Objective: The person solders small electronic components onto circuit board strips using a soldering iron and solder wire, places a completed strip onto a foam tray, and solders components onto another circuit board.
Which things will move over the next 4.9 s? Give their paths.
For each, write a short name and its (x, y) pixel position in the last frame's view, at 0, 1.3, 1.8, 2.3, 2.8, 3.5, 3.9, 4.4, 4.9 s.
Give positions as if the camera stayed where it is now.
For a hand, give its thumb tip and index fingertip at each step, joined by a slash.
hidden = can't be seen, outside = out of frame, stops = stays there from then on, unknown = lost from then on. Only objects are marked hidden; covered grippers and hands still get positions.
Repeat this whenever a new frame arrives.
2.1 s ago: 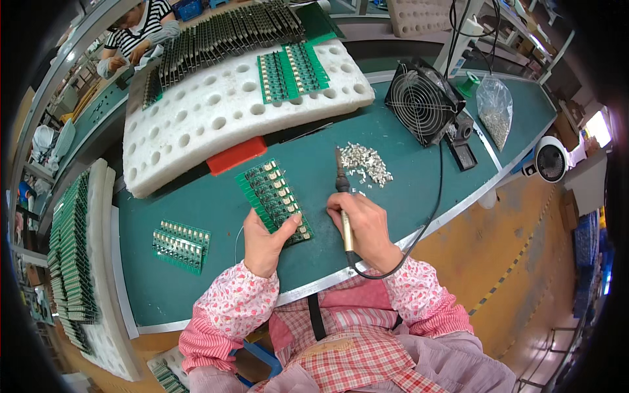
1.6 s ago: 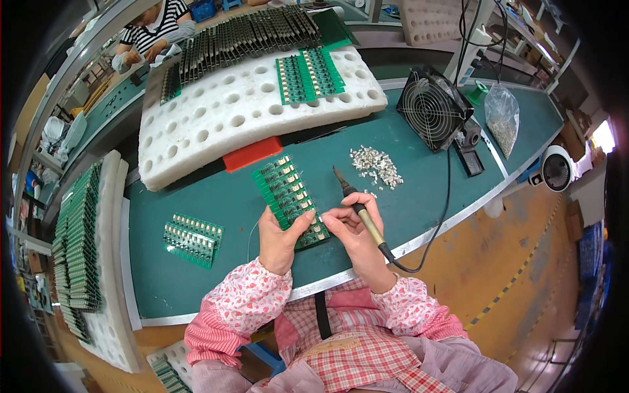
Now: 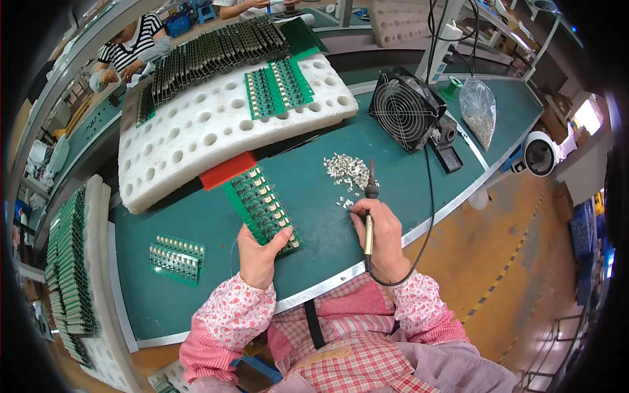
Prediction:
soldering iron: (371, 212) (335, 214) (329, 217) (329, 214) (328, 213) (337, 222) (336, 231) (380, 214) (360, 194)
left hand: (290, 229)/(277, 215) (288, 229)/(279, 216) (293, 230)/(281, 212) (297, 231)/(286, 215) (295, 230)/(285, 213) (302, 233)/(278, 206) (307, 239)/(281, 210) (296, 232)/(276, 208) (300, 233)/(281, 211)
right hand: (358, 216)/(361, 207) (321, 228)/(323, 217) (307, 236)/(313, 211) (309, 236)/(311, 207) (307, 234)/(311, 207) (311, 229)/(323, 215) (314, 238)/(323, 227) (366, 217)/(372, 205) (355, 205)/(352, 198)

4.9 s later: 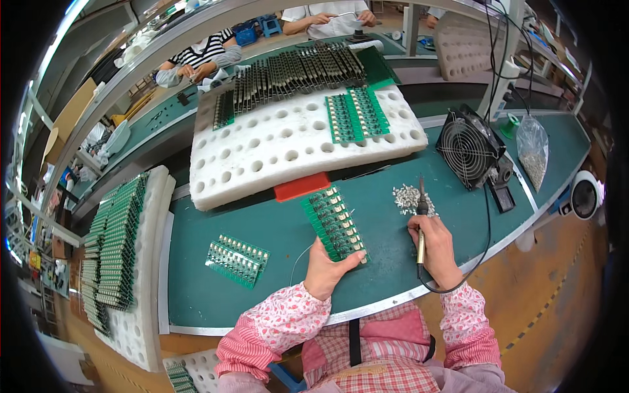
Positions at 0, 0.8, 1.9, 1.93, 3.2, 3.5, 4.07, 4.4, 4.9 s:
green circuit board panel: (334, 224) (326, 218) hidden hidden (369, 243) (369, 260) (365, 280) stops
soldering iron: (422, 222) (424, 235) (397, 247) (398, 247) (436, 245) (434, 260) (422, 283) (424, 281) (420, 284)
solder wire: (300, 255) (295, 254) hidden hidden (314, 210) (313, 234) (289, 270) (294, 287) (296, 292)
right hand: (415, 232)/(414, 225) (395, 239)/(410, 225) (367, 246)/(386, 235) (367, 247)/(386, 236) (409, 257)/(425, 242) (411, 267)/(420, 258) (405, 287)/(410, 284) (404, 292)/(410, 284) (405, 293)/(407, 287)

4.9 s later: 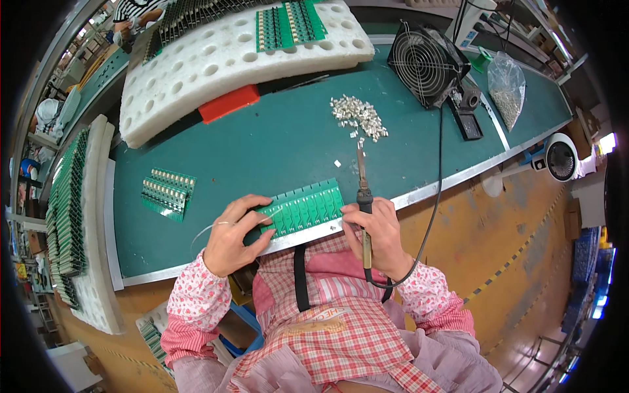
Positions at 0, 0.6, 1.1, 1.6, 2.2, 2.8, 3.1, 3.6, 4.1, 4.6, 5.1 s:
soldering iron: (366, 213) (394, 206) (368, 225) (409, 235) (407, 240) (403, 240) (406, 240) (402, 244) (397, 243) (402, 242) (391, 245)
solder wire: (224, 223) (293, 358) (287, 257) (288, 241) (290, 238) (290, 237) (284, 236) (282, 236) stops
left hand: (269, 233)/(265, 222) outside (339, 261)/(332, 260) (329, 237)/(321, 242) (334, 238)/(327, 241) (335, 237)/(328, 240) (331, 237)/(323, 241) (329, 236)/(321, 241) (330, 236)/(324, 238) (324, 238)/(317, 241) (325, 237)/(317, 240)
right hand: (350, 222)/(349, 215) (367, 213)/(377, 206) (353, 248)/(351, 234) (394, 234)/(399, 220) (395, 235)/(399, 228) (393, 237)/(398, 230) (397, 237)/(400, 230) (391, 242)/(394, 234) (385, 241)/(390, 234) (393, 238)/(396, 231) (378, 242)/(383, 235)

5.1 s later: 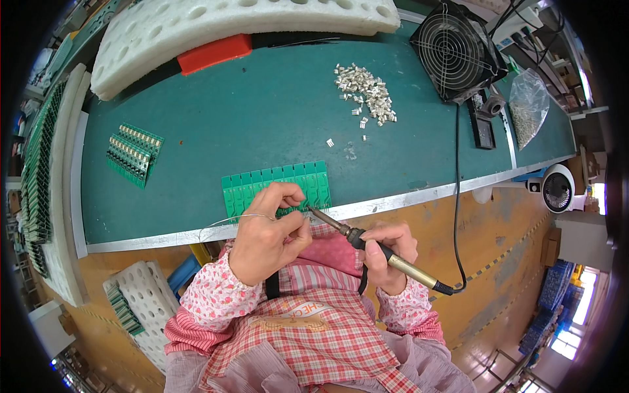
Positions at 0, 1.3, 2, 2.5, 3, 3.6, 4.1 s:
soldering iron: (376, 249) (380, 248) (372, 251) (371, 253) (361, 253) (354, 258) (351, 256)
solder wire: (249, 215) (229, 235) (234, 232) (231, 233) (230, 232) (229, 231) (223, 233)
left hand: (302, 224)/(293, 226) (280, 232)/(271, 235) (282, 231)/(273, 235) (275, 231)/(267, 234) (276, 231)/(266, 236) (274, 233)/(265, 238) (271, 234)/(261, 236)
right hand: (362, 242)/(369, 235) (361, 243)/(370, 232) (357, 245)/(364, 237) (359, 250)/(365, 242) (347, 248)/(355, 242) stops

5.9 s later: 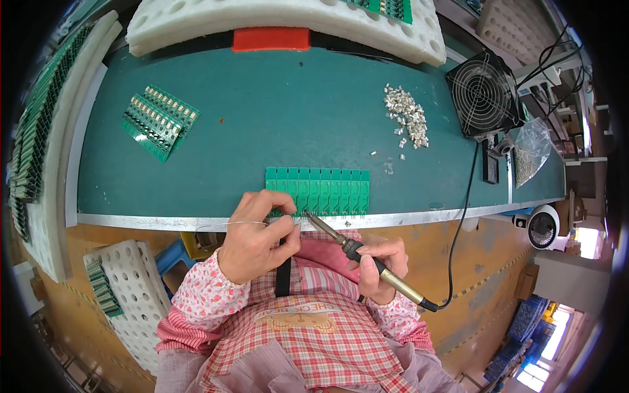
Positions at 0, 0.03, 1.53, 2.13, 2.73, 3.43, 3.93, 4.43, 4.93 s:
green circuit board panel: (317, 192) (317, 192) (317, 192) (317, 192) (317, 192) (317, 192) (317, 192) (317, 191) (328, 172)
soldering iron: (368, 260) (367, 260) (359, 264) (353, 260) (351, 262) (344, 258) (348, 259) (378, 188) (391, 170)
solder wire: (244, 222) (244, 222) (234, 222) (226, 221) (223, 223) (219, 219) (220, 215) (212, 192) (207, 169)
left hand: (291, 229)/(285, 230) (291, 228)/(285, 229) (283, 230)/(274, 233) (274, 234)/(268, 233) (269, 233)/(262, 233) (268, 231)/(260, 231) (268, 227)/(264, 225) (257, 212)/(255, 193) (276, 175)/(267, 161)
right hand: (359, 256)/(366, 249) (357, 255)/(364, 250) (344, 256)/(353, 252) (343, 255)/(350, 248) (341, 256)/(349, 249) (333, 253)/(341, 246) (337, 254)/(343, 247) (338, 215)/(372, 173) (355, 179)/(388, 147)

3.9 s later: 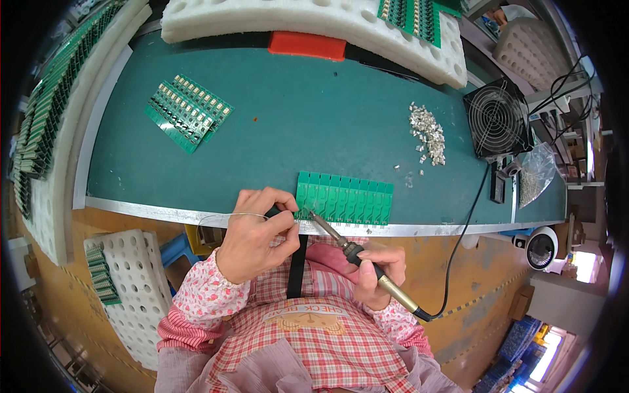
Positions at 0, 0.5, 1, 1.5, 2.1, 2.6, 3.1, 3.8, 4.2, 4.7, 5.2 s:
green circuit board panel: (344, 199) (344, 198) (355, 181) (362, 174) (331, 163) (329, 160) (322, 162) (334, 170) stops
soldering iron: (367, 264) (400, 200) (412, 184) (418, 180) (374, 192) (386, 190) (364, 213) (412, 183) (403, 182) (398, 180) (404, 184)
solder wire: (244, 213) (239, 189) (236, 166) (240, 151) (276, 178) (243, 184) (262, 172) (280, 92) (281, 108) stops
left hand: (291, 229)/(288, 227) (282, 213)/(284, 194) (305, 179)/(298, 165) (315, 158)/(308, 143) (323, 196)/(323, 192) (295, 183)/(287, 195) (331, 190)/(302, 157) (318, 125)/(304, 136) (313, 139)/(299, 144) (318, 140)/(304, 144) (321, 141)/(307, 144)
right hand: (357, 259)/(363, 253) (359, 222)/(396, 185) (378, 190)/(411, 162) (376, 191)/(417, 166) (344, 204)/(363, 185) (351, 198)/(371, 185) (330, 225)/(346, 208) (403, 168)/(406, 166) (395, 167)/(399, 170) (390, 169)/(395, 170) (397, 172)/(397, 173)

